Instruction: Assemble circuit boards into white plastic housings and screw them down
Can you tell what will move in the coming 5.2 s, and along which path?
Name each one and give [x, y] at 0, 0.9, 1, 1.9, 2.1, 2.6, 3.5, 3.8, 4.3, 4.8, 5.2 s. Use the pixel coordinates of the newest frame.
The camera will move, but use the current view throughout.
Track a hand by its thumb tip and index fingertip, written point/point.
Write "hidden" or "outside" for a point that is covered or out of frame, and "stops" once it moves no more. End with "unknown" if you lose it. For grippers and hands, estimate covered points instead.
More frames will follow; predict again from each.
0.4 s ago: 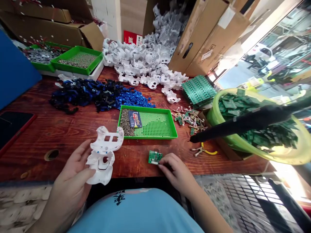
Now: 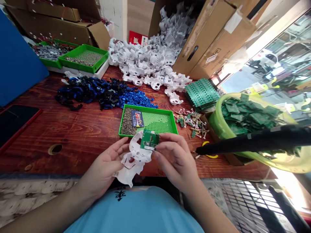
white plastic housing: [134, 160] [138, 157] [138, 160] [135, 166] [133, 164] [118, 159] [94, 151] [89, 159] [83, 159] [87, 161] [118, 158]
green rectangular circuit board: [150, 140] [143, 144] [142, 145] [137, 152] [135, 149] [119, 145] [93, 140] [90, 144] [83, 146] [88, 146] [117, 144]
small blue plastic button: hidden hidden hidden hidden hidden hidden [136, 125] [126, 168] [115, 163] [133, 161] [127, 164]
left hand: [131, 165]/[132, 138] [136, 169]/[134, 144] [138, 174]/[134, 147] [138, 153]/[136, 142] [136, 149]/[133, 140] unknown
right hand: [160, 154]/[158, 150] [149, 153]/[147, 151] [148, 152]/[146, 151] [144, 154]/[149, 153] [143, 151]/[143, 148] [158, 115]/[156, 115] [136, 129]/[138, 129] [128, 170]/[125, 167] [116, 165]/[112, 161] [131, 165]/[131, 158] [125, 167]/[128, 161]

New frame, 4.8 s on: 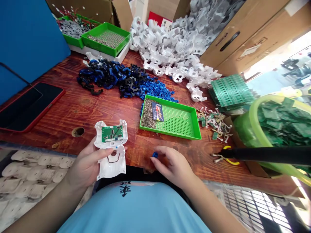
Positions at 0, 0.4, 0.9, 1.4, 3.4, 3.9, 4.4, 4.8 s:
white plastic housing: [111, 149] [145, 151] [148, 150] [144, 151] [132, 154] [141, 155] [140, 156] [165, 163]
green rectangular circuit board: [112, 133] [143, 136] [145, 136] [141, 138] [134, 138] [142, 137] [141, 141] [164, 148]
small blue plastic button: [155, 155] [154, 159] [153, 157] [148, 156] [132, 158] [141, 157] [138, 159] [163, 165]
left hand: [116, 144]/[114, 129] [146, 159]/[143, 135] [150, 168]/[146, 136] [151, 167]/[142, 139] [135, 149]/[137, 141] [142, 153]/[143, 138] [147, 161]/[137, 133] [172, 161]/[156, 140]
right hand: [153, 160]/[152, 152] [152, 162]/[155, 156] [149, 161]/[153, 153] [152, 159]/[152, 158] unknown

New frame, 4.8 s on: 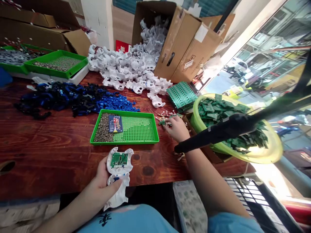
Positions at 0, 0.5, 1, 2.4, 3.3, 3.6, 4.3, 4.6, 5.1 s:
white plastic housing: [119, 176] [123, 167] [118, 170] stops
small blue plastic button: [117, 179] [121, 173] stops
narrow green circuit board with ribbon cable: hidden [173, 117] [251, 165] [113, 206] [106, 198] [122, 177] [136, 156] [135, 155] [109, 166]
black and blue plastic piece: hidden hidden hidden hidden hidden hidden [71, 111] [61, 118] [100, 169]
left hand: [124, 172]/[114, 153] [124, 169]/[107, 148] [114, 181]/[122, 159] [93, 208]/[109, 202] [57, 198]/[114, 191] [91, 149]/[102, 145] [76, 107]/[75, 107] [63, 114]/[65, 113] [109, 171]/[108, 162]
right hand: [163, 124]/[166, 123] [174, 116]/[176, 116] [248, 166]/[263, 168] [121, 208]/[118, 205] [113, 196]/[118, 190] [126, 180]/[129, 173] [139, 162]/[141, 156] [138, 160]/[141, 155] [120, 169]/[116, 166]

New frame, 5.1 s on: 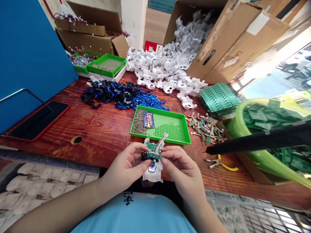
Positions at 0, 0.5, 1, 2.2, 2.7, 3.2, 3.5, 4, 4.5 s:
narrow green circuit board with ribbon cable: [155, 155] [153, 160] [154, 161] [149, 155] [150, 152] [149, 153] [150, 154] [149, 154] [147, 156]
left hand: [153, 160]/[151, 152] [152, 166]/[156, 162] [151, 165]/[157, 155] [148, 155]/[154, 147] [149, 153]/[153, 147] [147, 152]/[152, 143] [148, 155]/[151, 145] [146, 156]/[148, 145] [146, 159]/[149, 147]
right hand: [163, 160]/[162, 156] [161, 164]/[160, 162] [159, 164]/[158, 163] [158, 165]/[153, 157] [150, 166]/[154, 154] [152, 166]/[154, 154] [153, 163]/[152, 152] [154, 162]/[151, 157] [153, 160]/[150, 156]

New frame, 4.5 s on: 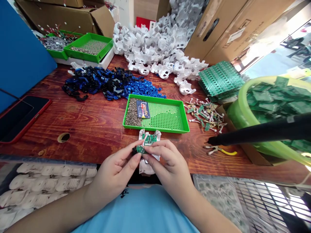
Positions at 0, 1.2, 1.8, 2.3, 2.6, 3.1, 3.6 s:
narrow green circuit board with ribbon cable: [141, 150] [142, 147] [141, 148] [134, 176] [132, 187] [131, 192] [133, 191]
black and blue plastic piece: [135, 151] [135, 146] [133, 147] [125, 183] [121, 195] [119, 198] [120, 198]
left hand: [140, 153]/[144, 139] [140, 148]/[146, 137] [139, 148]/[144, 137] [124, 173]/[135, 160] [120, 184]/[136, 174] [119, 185]/[136, 176] [120, 187]/[138, 180]
right hand: [147, 154]/[144, 149] [152, 158]/[147, 146] [142, 160]/[143, 144] [148, 182]/[153, 162] [145, 181]/[143, 175] [145, 184]/[141, 182] [147, 183]/[142, 182]

